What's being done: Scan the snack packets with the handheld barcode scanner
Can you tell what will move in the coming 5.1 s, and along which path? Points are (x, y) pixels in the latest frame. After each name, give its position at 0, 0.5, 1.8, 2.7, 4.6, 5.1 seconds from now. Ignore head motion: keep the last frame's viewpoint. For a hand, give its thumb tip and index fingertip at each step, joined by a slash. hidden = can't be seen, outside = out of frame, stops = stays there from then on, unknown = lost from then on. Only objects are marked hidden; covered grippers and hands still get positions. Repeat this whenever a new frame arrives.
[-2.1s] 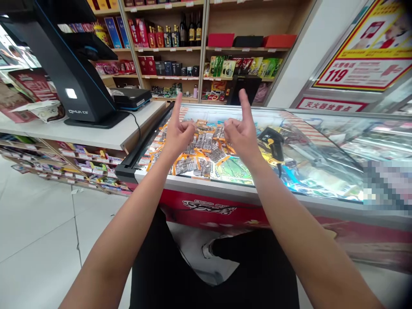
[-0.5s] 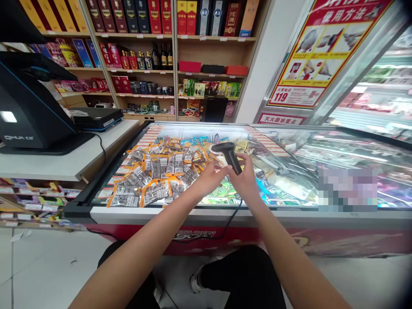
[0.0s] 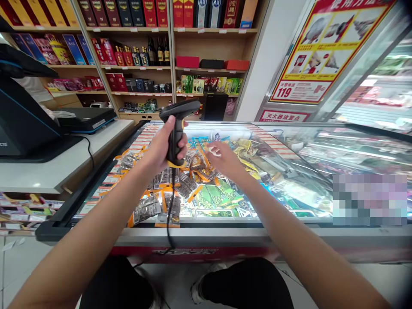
black and yellow barcode scanner: (176, 129) (174, 149) (176, 153) (181, 156) (185, 161) (193, 173)
orange-edged clear snack packet: hidden (195, 151) (244, 150) hidden hidden hidden
orange-edged clear snack packet: hidden hidden hidden (214, 140) hidden (221, 146)
left hand: (176, 114)/(187, 130) (174, 139)/(184, 152) (180, 142)/(184, 159) (185, 146)/(184, 163) (189, 151)/(187, 170) (201, 165)/(195, 187)
right hand: (203, 153)/(205, 149) (196, 143)/(202, 143) (245, 149)/(246, 146) (221, 134)/(209, 138) unknown

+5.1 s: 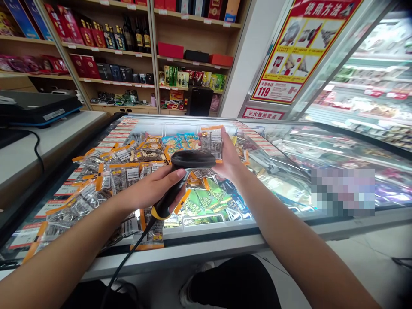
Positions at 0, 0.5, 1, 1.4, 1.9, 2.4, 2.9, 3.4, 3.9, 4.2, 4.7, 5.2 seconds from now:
black and yellow barcode scanner: (178, 177) (170, 164) (163, 157) (166, 160) (172, 163) (169, 161) (165, 158) (166, 159) (169, 163) (168, 161) (167, 161) (165, 159)
orange-edged clear snack packet: (212, 143) (224, 143) (224, 153) hidden hidden hidden hidden hidden hidden hidden hidden hidden
orange-edged clear snack packet: hidden (200, 172) (200, 172) (205, 147) (208, 143) (224, 139) (229, 156) hidden hidden hidden hidden hidden
orange-edged clear snack packet: hidden hidden (182, 161) (182, 161) (182, 161) (182, 161) (182, 161) (198, 147) (201, 147) (200, 147) (202, 145) (230, 148)
left hand: (189, 168)/(182, 194) (176, 151)/(175, 174) (167, 140)/(168, 172) (171, 146)/(169, 175) (176, 150)/(177, 172) (172, 148)/(174, 177) (171, 143)/(171, 171) (172, 145)/(173, 171) (176, 151)/(177, 171) (175, 150)/(176, 171) (173, 148)/(172, 171) (172, 145)/(171, 172)
right hand: (223, 123)/(196, 134) (213, 142)/(219, 140) (200, 185)/(192, 164) (197, 152)/(204, 143) (198, 146)/(210, 142) (215, 143)/(226, 132) (191, 157)/(190, 139) (197, 143)/(201, 145) (197, 143)/(202, 146) (198, 142)/(203, 145) (202, 138)/(210, 142) (229, 142)/(233, 136)

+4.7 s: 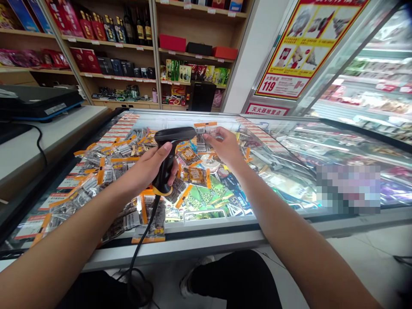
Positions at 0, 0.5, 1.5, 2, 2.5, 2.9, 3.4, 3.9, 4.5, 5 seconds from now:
black and yellow barcode scanner: (168, 154) (166, 153) (166, 153) (175, 161) (172, 160) (165, 154) (164, 153) (175, 163) (173, 163) (153, 141)
orange-edged clear snack packet: (205, 137) (233, 142) hidden hidden hidden hidden hidden hidden hidden hidden
orange-edged clear snack packet: (187, 154) (187, 154) (188, 152) (206, 133) (206, 132) (222, 148) hidden hidden hidden hidden
orange-edged clear snack packet: (198, 176) (198, 176) (198, 176) (198, 176) (198, 176) (198, 176) (196, 168) (212, 140) (211, 136) hidden
left hand: (174, 141)/(173, 166) (173, 139)/(172, 167) (175, 138)/(172, 161) (182, 148)/(180, 177) (179, 145)/(178, 173) (174, 137)/(172, 161) (173, 136)/(172, 160) (183, 150)/(180, 183) (179, 148)/(179, 178) (153, 119)/(161, 148)
right hand: (205, 133)/(212, 136) (232, 137)/(236, 131) (183, 155)/(189, 143) (213, 128)/(205, 129) (210, 133)/(204, 128) (219, 151)/(219, 142) (197, 180)/(188, 163) (215, 139)/(203, 133) (210, 141)/(204, 136) (173, 177)/(177, 164)

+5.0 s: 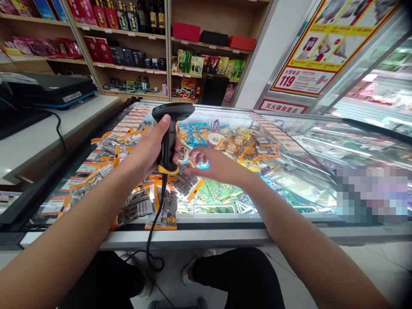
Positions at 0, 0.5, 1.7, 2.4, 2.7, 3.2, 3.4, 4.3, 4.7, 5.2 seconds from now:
black and yellow barcode scanner: (169, 131) (172, 134) (173, 138) (178, 143) (185, 157) (191, 165) (186, 154) (172, 137) (180, 146) (185, 151)
orange-edged clear snack packet: (189, 183) (194, 168) hidden hidden hidden hidden hidden hidden hidden hidden
orange-edged clear snack packet: hidden hidden (190, 174) (200, 155) (226, 140) (227, 139) hidden hidden hidden hidden
orange-edged clear snack packet: hidden hidden hidden hidden hidden hidden hidden (188, 151) (213, 142) (217, 146)
left hand: (171, 108)/(176, 138) (177, 113)/(179, 145) (180, 119)/(180, 148) (186, 126)/(184, 154) (199, 144)/(188, 169) (207, 156)/(193, 178) (197, 141)/(188, 168) (179, 118)/(181, 143) (190, 133)/(183, 160) (198, 142)/(187, 160)
right hand: (186, 170)/(189, 157) (191, 162)/(198, 163) unknown

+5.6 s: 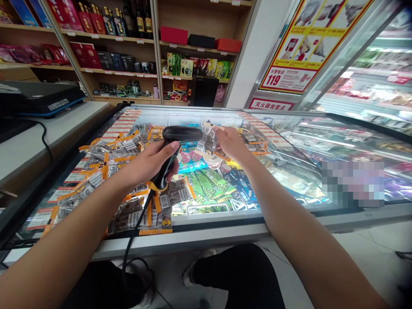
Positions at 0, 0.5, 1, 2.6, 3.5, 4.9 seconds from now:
black and yellow barcode scanner: (171, 152) (163, 143) (162, 141) (153, 132) (170, 151) (165, 144)
orange-edged clear snack packet: (210, 139) (219, 149) hidden hidden hidden hidden
orange-edged clear snack packet: (178, 191) (178, 191) (177, 181) (223, 141) hidden hidden
orange-edged clear snack packet: (158, 218) (158, 218) (158, 218) (158, 218) (203, 144) (229, 139)
left hand: (181, 141)/(175, 160) (171, 129)/(169, 155) (169, 126)/(169, 154) (154, 113)/(164, 136) (180, 139)/(173, 161) (173, 131)/(169, 156)
right hand: (208, 127)/(217, 142) (215, 140)/(214, 138) (175, 189)/(175, 180) (205, 141)/(207, 138) (203, 130)/(206, 138) (227, 129)/(230, 135)

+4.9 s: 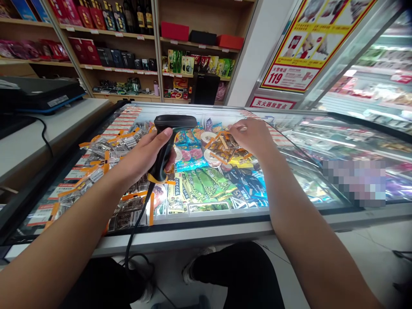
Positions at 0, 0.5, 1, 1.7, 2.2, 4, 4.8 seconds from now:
black and yellow barcode scanner: (166, 142) (156, 131) (154, 130) (171, 147) (167, 142) (169, 147) (160, 136)
orange-edged clear snack packet: hidden (165, 172) (173, 169) (207, 136) (222, 123) hidden hidden
orange-edged clear snack packet: hidden hidden hidden hidden hidden (206, 126) (233, 172)
left hand: (174, 128)/(171, 153) (160, 110)/(165, 137) (155, 104)/(164, 133) (181, 137)/(172, 157) (178, 131)/(171, 148) (177, 137)/(173, 162) (166, 124)/(164, 148)
right hand: (229, 127)/(231, 133) (165, 175)/(169, 157) (171, 179)/(164, 165) (198, 137)/(203, 141) (220, 117)/(220, 120) (202, 128)/(199, 129) (229, 142)/(221, 137)

